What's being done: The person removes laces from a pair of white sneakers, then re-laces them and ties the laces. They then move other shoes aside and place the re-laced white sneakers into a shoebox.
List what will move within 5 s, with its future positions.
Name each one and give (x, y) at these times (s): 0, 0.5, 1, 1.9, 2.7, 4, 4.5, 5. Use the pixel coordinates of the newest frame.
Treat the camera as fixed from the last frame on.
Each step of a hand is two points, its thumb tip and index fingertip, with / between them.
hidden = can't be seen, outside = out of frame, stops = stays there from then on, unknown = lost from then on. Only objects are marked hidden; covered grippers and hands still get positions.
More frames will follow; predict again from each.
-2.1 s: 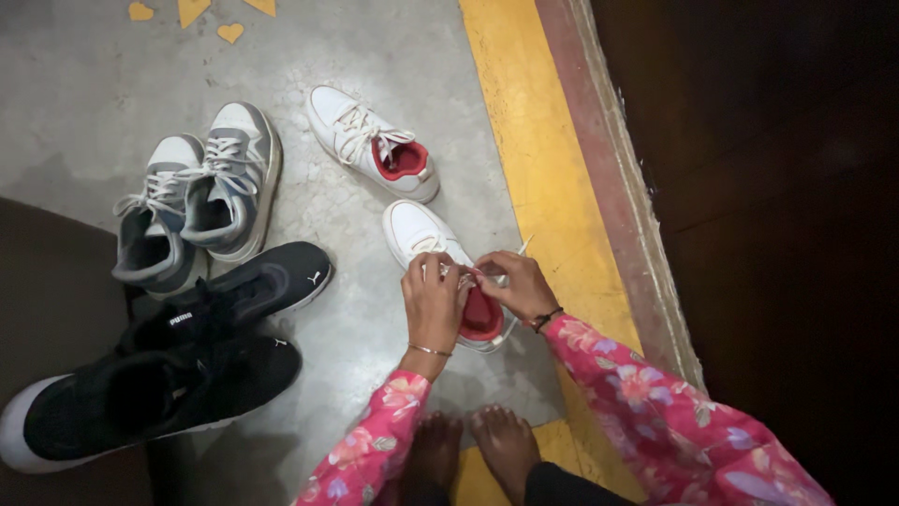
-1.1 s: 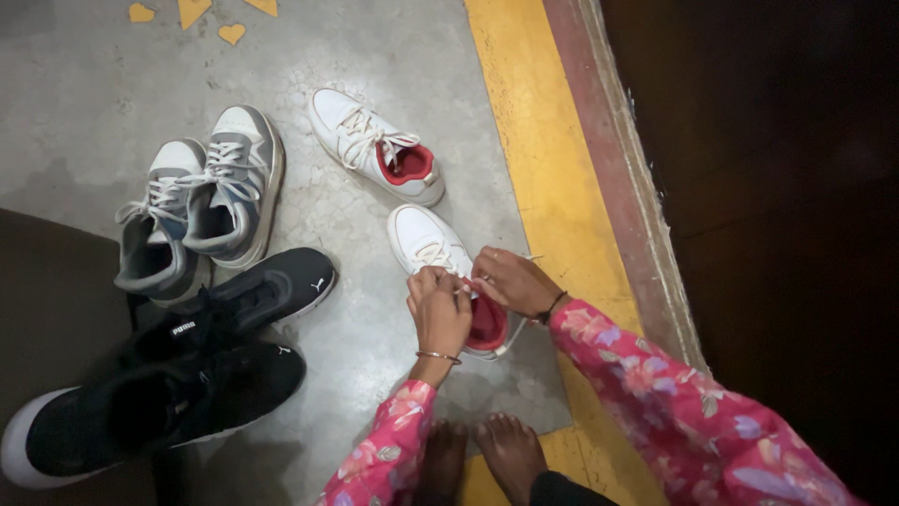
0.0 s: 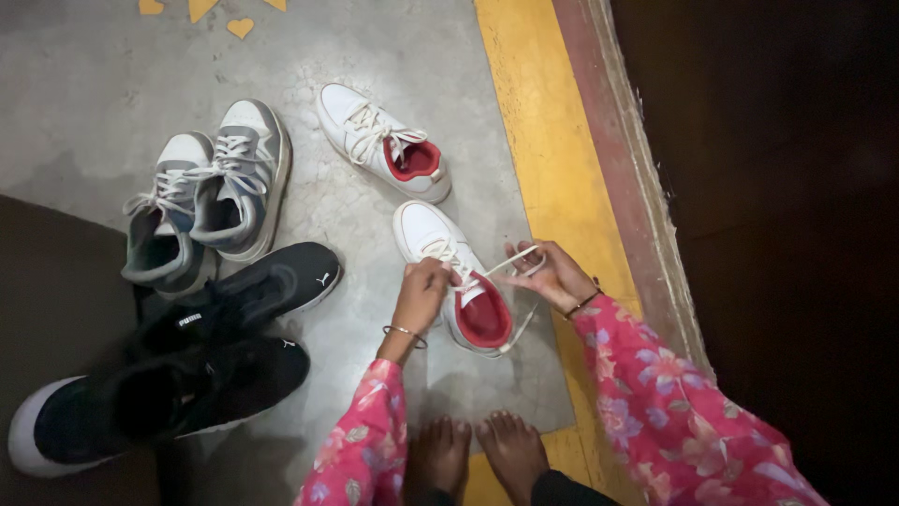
left hand: (448, 265)/(455, 279) (449, 294)/(448, 280) (449, 287)/(446, 280) (446, 294)/(437, 299) (331, 253)/(335, 252) (461, 273)/(452, 261) (398, 252)/(407, 246) (398, 246)/(408, 253)
right hand: (537, 244)/(536, 252) (498, 267)/(497, 244) (493, 275)/(489, 270) (496, 266)/(496, 268) (537, 235)/(533, 233) (427, 259)/(420, 253) (449, 278)/(431, 277) (454, 228)/(455, 238)

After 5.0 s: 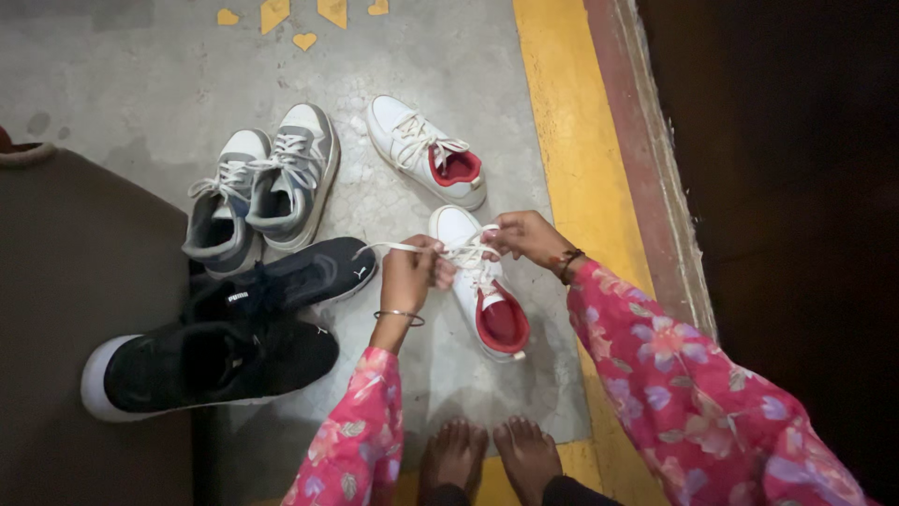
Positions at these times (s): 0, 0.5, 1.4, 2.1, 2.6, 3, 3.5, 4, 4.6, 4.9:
left hand: (436, 244)/(444, 251) (434, 263)/(419, 256) (475, 289)/(478, 278) (482, 269)/(481, 259) (494, 293)/(482, 283) (477, 289)/(469, 287) (450, 274)/(453, 288) (426, 295)/(418, 289) (464, 287)/(458, 287) (446, 302)/(446, 303)
right hand: (489, 232)/(488, 243) (531, 210)/(525, 217) (490, 276)/(477, 270) (493, 274)/(497, 278) (496, 278)/(495, 276) (490, 285)/(481, 276) (489, 288)/(483, 289) (489, 280)/(483, 284) (504, 276)/(499, 272) (519, 277)/(519, 276)

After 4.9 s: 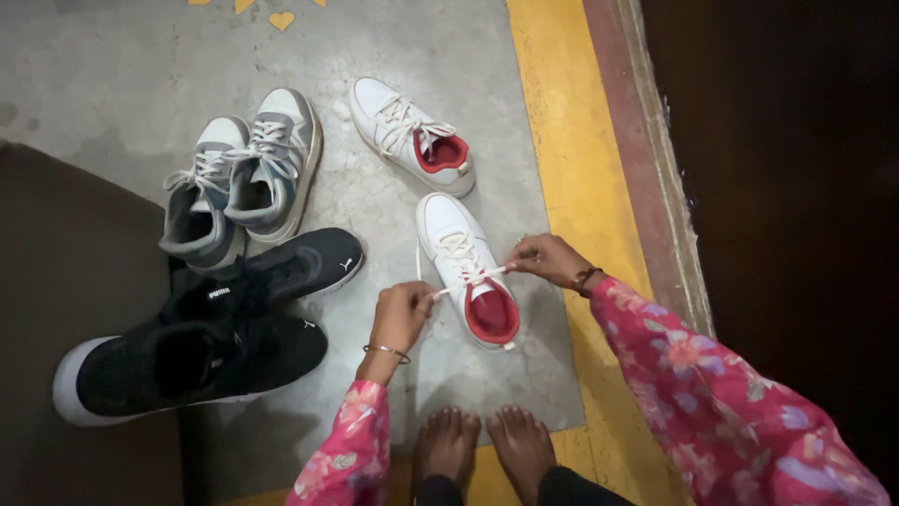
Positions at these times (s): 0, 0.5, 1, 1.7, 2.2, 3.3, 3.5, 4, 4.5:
left hand: (434, 293)/(434, 294) (430, 278)/(429, 278) (442, 237)/(445, 232) (473, 269)/(472, 260) (480, 274)/(480, 271) (479, 271)/(480, 272) (476, 278)/(477, 270) (471, 275)/(467, 268) (468, 273)/(464, 259)
right hand: (509, 265)/(509, 264) (491, 242)/(502, 254) (485, 240)/(474, 254) (496, 242)/(496, 255) (504, 242)/(512, 255) (483, 277)/(476, 265) (481, 274)/(475, 263) (485, 269)/(481, 263) (489, 273)/(479, 261)

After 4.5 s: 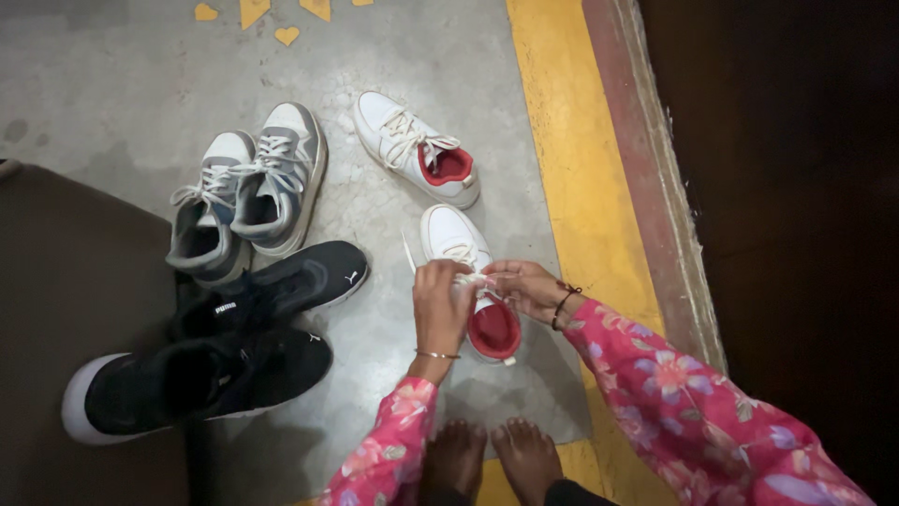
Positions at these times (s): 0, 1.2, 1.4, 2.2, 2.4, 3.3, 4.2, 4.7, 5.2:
left hand: (473, 286)/(469, 273) (463, 304)/(455, 296) (462, 304)/(452, 295) (448, 308)/(443, 300) (439, 308)/(435, 302) (453, 327)/(448, 313) (428, 269)/(434, 266) (482, 255)/(485, 244) (499, 309)/(486, 284)
right hand: (493, 285)/(483, 273) (505, 257)/(493, 251) (511, 260)/(499, 254) (512, 251)/(507, 244) (501, 242)/(493, 252) (498, 226)/(509, 226) (500, 219)/(484, 237) (493, 292)/(489, 234) (499, 273)/(492, 267)

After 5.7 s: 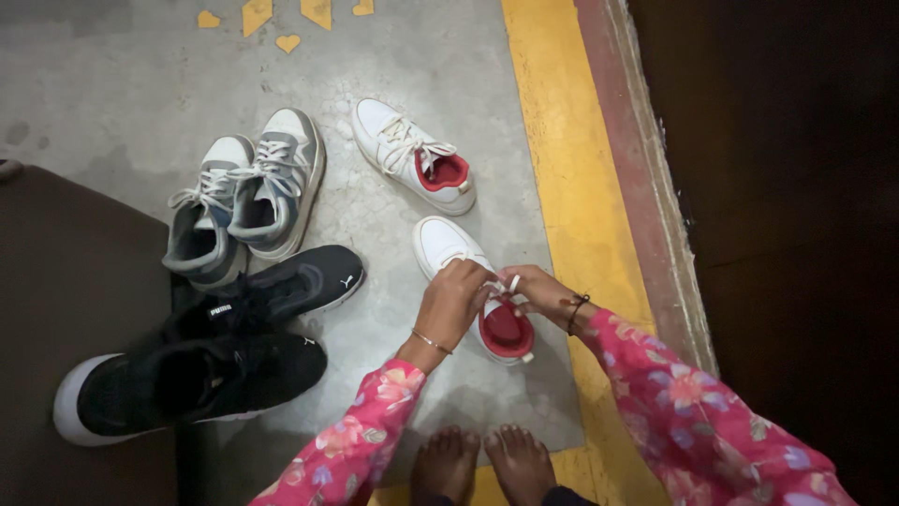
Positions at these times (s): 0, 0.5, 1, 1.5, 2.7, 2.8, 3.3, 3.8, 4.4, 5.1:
white sneaker with red lining: (473, 288) (474, 289) (469, 290) (547, 238) (517, 196) (516, 196) (511, 177) (475, 33) stops
white sneaker with red lining: (413, 155) (413, 155) (413, 155) (413, 155) (461, 193) (459, 194) (456, 182) (410, 43) stops
grey and white sneaker: (277, 183) (277, 183) (277, 183) (277, 183) (277, 183) (277, 183) (277, 183) (277, 183) (276, 184) (294, 86)
grey and white sneaker: (209, 212) (209, 212) (209, 212) (209, 212) (209, 212) (209, 212) (209, 212) (209, 212) (208, 208) (252, 107)
left hand: (488, 293)/(491, 280) (438, 323)/(437, 314) (431, 277)/(436, 271) (433, 234)/(437, 227) (479, 278)/(478, 244) (473, 282)/(471, 244) (417, 239)/(414, 213) (308, 206)/(302, 185) (280, 249)/(250, 226) (331, 180)/(321, 164)
right hand: (501, 273)/(495, 286) (525, 280)/(515, 280) (505, 326)/(495, 278) (591, 254)/(587, 225) (484, 286)/(476, 237) (474, 287)/(478, 240) (462, 216)/(478, 196) (442, 78)/(447, 71) (446, 229)/(443, 221) (419, 255)/(411, 244)

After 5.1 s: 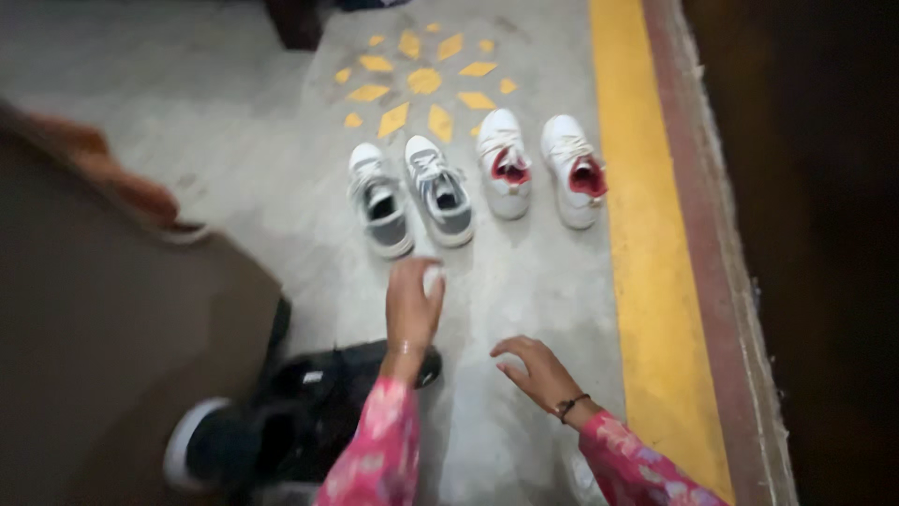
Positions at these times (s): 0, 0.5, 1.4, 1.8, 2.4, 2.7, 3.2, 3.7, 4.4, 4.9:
grey and white sneaker: (438, 190) (438, 190) (438, 190) (438, 190) (438, 190) (431, 181) (437, 168) (500, 105) (502, 76) (503, 67)
grey and white sneaker: (379, 200) (379, 200) (379, 200) (379, 200) (379, 200) (379, 200) (396, 175) (459, 96) (462, 49) (461, 52)
black Puma sneaker: (267, 443) (267, 443) (389, 436) (399, 399) (378, 145) (341, 162) (340, 128) (388, 93) (411, 36) (427, 52)
black Puma sneaker: (351, 375) (351, 375) (351, 379) (361, 349) (310, 224) (298, 236) (307, 183) (354, 129) (371, 44) (385, 44)
left hand: (439, 282)/(434, 267) (294, 453)/(293, 420) (326, 436)/(305, 381) (337, 398)/(328, 377) (351, 228)/(343, 223) (324, 230)/(329, 227) (331, 183)/(334, 185) (378, 132)/(368, 142) (389, 71)/(368, 54) (411, 83)/(398, 66)
right hand: (501, 366)/(495, 354) (420, 415)/(405, 396) (446, 420)/(437, 408) (451, 405)/(439, 385) (492, 241)/(480, 213) (421, 259)/(416, 208) (405, 225)/(413, 209) (448, 142)/(465, 136) (449, 93)/(468, 97) (459, 109)/(476, 110)

